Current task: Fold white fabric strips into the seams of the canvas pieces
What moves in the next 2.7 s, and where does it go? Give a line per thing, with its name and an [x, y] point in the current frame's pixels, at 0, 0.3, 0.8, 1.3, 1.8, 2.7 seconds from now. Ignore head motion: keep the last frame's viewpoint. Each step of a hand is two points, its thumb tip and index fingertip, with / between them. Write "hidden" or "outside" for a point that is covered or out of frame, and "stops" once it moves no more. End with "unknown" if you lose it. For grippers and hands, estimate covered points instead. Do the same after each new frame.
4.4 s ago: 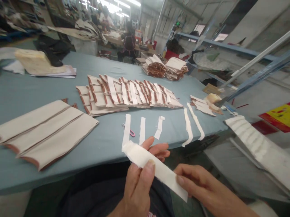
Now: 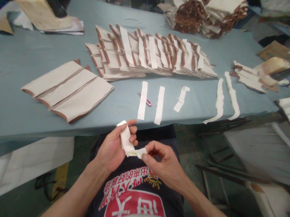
bunch of white fabric strips: [127, 141] [128, 141] [135, 141] [134, 141] [130, 154] [132, 149]
white fabric strip: hidden hidden hidden hidden [130, 138] [146, 139]
left hand: [128, 125]/[136, 122] [136, 126]/[140, 125] [149, 146]/[144, 152] [146, 143]/[144, 146] [135, 129]/[131, 133] [138, 127]/[144, 137]
right hand: [143, 156]/[145, 160] [143, 157]/[146, 161] [147, 150]/[151, 155] [151, 149]/[148, 150] [143, 165]/[141, 170] [141, 145]/[141, 148]

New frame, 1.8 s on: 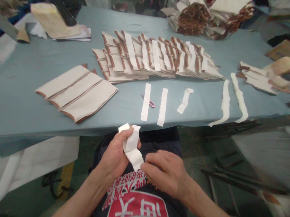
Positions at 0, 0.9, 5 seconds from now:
bunch of white fabric strips: [133, 153] [135, 149] [163, 143]
white fabric strip: [133, 138] [149, 139] [206, 107]
left hand: [138, 129]/[134, 133] [141, 127]/[147, 137] [167, 131]/[169, 140]
right hand: [145, 165]/[143, 170] [144, 145]/[144, 148] [238, 95]/[229, 99]

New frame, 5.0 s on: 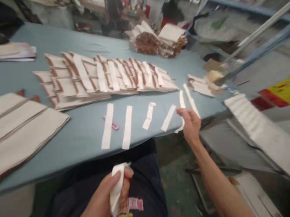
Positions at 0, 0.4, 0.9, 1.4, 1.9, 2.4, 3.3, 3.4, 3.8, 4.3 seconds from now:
bunch of white fabric strips: [116, 188] [100, 188] [88, 186] [89, 180] [85, 182] [89, 189] [92, 189] [94, 190] [94, 183] [101, 182]
white fabric strip: hidden hidden hidden hidden hidden hidden hidden hidden [107, 187] [112, 174]
left hand: [120, 170]/[126, 178] [100, 166]/[105, 162] [78, 172]/[86, 165] [76, 172]/[86, 166] [75, 170]/[82, 162] [79, 171]/[83, 165] [92, 168]/[102, 168] [95, 172]/[104, 169] [103, 194]/[106, 158] [106, 194]/[115, 162]
right hand: [180, 113]/[177, 115] [119, 195]/[120, 187] [99, 208]/[101, 202] [107, 187]/[103, 192] [116, 193]/[113, 203] [108, 196]/[98, 204] [111, 184]/[110, 194] [112, 183]/[112, 193] [114, 180]/[115, 189] [116, 172]/[116, 180]

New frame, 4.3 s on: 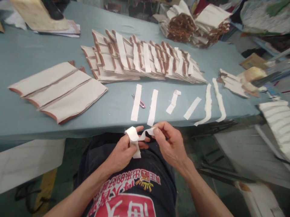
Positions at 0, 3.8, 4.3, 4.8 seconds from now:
bunch of white fabric strips: [134, 140] hidden hidden [152, 154]
white fabric strip: [146, 134] [192, 91] [190, 91] [190, 96]
right hand: [155, 129]/[154, 136] [192, 86]/[194, 85] [181, 96]/[182, 93] [198, 93]/[196, 94]

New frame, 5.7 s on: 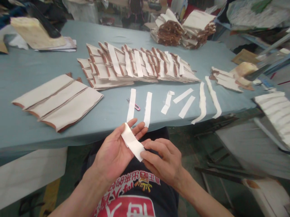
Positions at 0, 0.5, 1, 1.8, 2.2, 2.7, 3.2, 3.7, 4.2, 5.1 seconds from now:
bunch of white fabric strips: [133, 143] [129, 140] [129, 137] [131, 139] [131, 142] [129, 141] [129, 144] [129, 149] [128, 147] [147, 155]
white fabric strip: hidden hidden hidden [140, 148] [141, 145] [139, 141] [135, 134] [139, 135] [145, 137] [163, 133]
left hand: [126, 125]/[136, 120] [129, 128]/[138, 128] [139, 137]/[142, 135] [137, 143]/[142, 130] [144, 145]/[141, 150] [140, 141]/[139, 146] [136, 131]/[135, 136] [140, 132]/[137, 136] [129, 126]/[143, 139] [145, 151]/[155, 157]
right hand: [144, 153]/[141, 158] [143, 145]/[144, 153] [143, 144]/[145, 152] [146, 144]/[147, 151] [146, 142]/[145, 148] [144, 144]/[141, 144] [141, 155]/[138, 157] [149, 144]/[150, 139] [142, 138]/[141, 142] [171, 123]/[169, 128]

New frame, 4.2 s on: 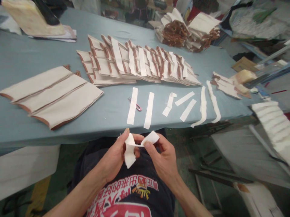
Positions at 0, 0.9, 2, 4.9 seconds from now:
bunch of white fabric strips: [130, 151] [148, 159] [174, 141] hidden
white fabric strip: [148, 140] [167, 137] [201, 109] [162, 95]
left hand: [133, 129]/[145, 142] [147, 155]/[156, 161] [178, 145]/[177, 161] unknown
right hand: [144, 142]/[143, 146] [178, 128]/[175, 133] [243, 66]/[217, 87] [169, 83]/[163, 93]

